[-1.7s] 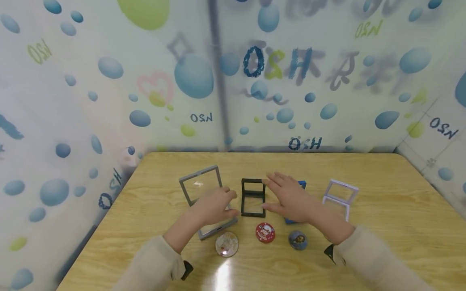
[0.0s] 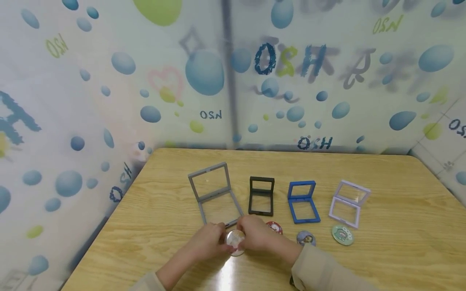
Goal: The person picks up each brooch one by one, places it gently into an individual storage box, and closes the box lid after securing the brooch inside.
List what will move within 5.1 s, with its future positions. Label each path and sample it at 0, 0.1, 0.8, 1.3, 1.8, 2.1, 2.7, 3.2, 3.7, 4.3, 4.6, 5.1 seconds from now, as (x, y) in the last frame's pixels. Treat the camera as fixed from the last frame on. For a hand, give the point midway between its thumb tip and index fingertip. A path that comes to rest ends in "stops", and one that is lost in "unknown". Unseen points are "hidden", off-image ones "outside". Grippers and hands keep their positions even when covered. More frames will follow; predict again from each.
cream and pink round brooch: (235, 242) (236, 242) (223, 216) (220, 208) stops
large gray storage box: (215, 196) (215, 196) (215, 196) (215, 196) (215, 196) (215, 196) (215, 196) (215, 196) (216, 199) (218, 204) (221, 210) (221, 211)
left hand: (225, 246) (225, 246) (215, 214) (212, 205) (212, 205) (213, 208) (210, 210) (191, 202) (189, 179) (192, 189) (199, 198) (205, 215)
right hand: (235, 241) (236, 238) (227, 214) (224, 207) (224, 207) (223, 208) (224, 207) (236, 217) (237, 225) (237, 222) stops

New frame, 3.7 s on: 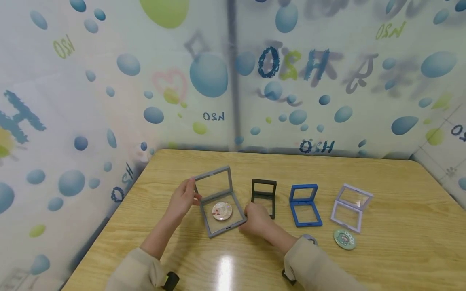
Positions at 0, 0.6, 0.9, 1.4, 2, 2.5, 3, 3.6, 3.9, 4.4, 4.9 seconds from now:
large gray storage box: (218, 200) (220, 206) (223, 212) stops
left hand: (192, 180) (194, 190) (201, 200) (207, 216) (209, 221) (214, 212) (213, 213) (213, 214) (213, 215) (218, 215) (258, 235)
right hand: (239, 227) (239, 224) (239, 223) (239, 222) (239, 224) (239, 224) (239, 224) (238, 224) (239, 224) (245, 222) (271, 226)

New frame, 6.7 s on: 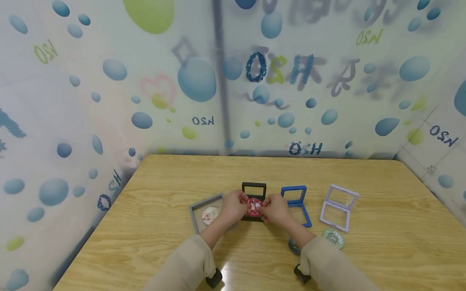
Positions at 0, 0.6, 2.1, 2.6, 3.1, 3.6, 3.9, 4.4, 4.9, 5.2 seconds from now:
left hand: (245, 204) (245, 205) (243, 208) (243, 182) (246, 187) (245, 199) (245, 206) stops
right hand: (256, 209) (256, 210) (256, 212) (260, 224) stops

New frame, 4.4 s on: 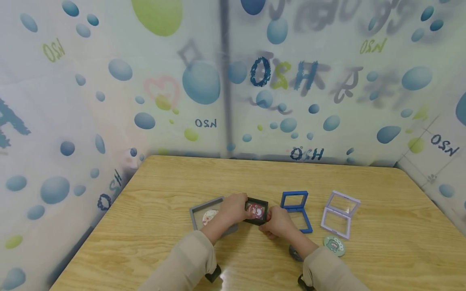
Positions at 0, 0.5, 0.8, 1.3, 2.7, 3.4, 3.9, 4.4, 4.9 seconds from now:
blue round brooch: (296, 252) (296, 252) (296, 252) (296, 252) (297, 248) (299, 237) (297, 219) stops
left hand: (247, 212) (247, 212) (247, 213) (248, 212) (290, 249) (288, 235) (289, 218) stops
right hand: (259, 227) (260, 227) (260, 226) (261, 227) (299, 253) (299, 239) (299, 222) stops

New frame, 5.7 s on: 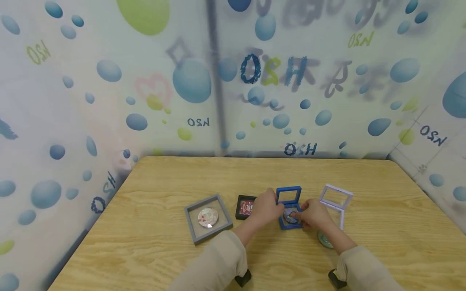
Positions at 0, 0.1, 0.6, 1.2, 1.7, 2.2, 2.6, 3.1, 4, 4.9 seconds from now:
green round brooch: (325, 240) (325, 240) (325, 240) (325, 240) (325, 240) (325, 240) (325, 240) (325, 240) (326, 236) (329, 213)
left hand: (276, 205) (275, 197) (281, 191) (282, 203) (283, 216) (283, 213) (283, 216) (302, 225) (315, 239) (318, 212)
right hand: (294, 216) (294, 217) (297, 228) (296, 229) (297, 230) (297, 230) (298, 230) (323, 233) (330, 242) (335, 219)

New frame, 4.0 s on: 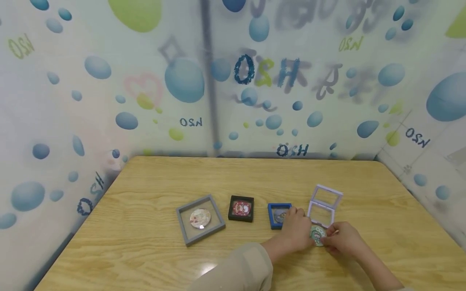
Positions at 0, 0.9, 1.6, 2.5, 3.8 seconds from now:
green round brooch: (318, 235) (322, 212) stops
left hand: (307, 238) (310, 211) (310, 216) (310, 209) (316, 198)
right hand: (322, 241) (326, 218) (326, 220) (326, 220) (323, 227)

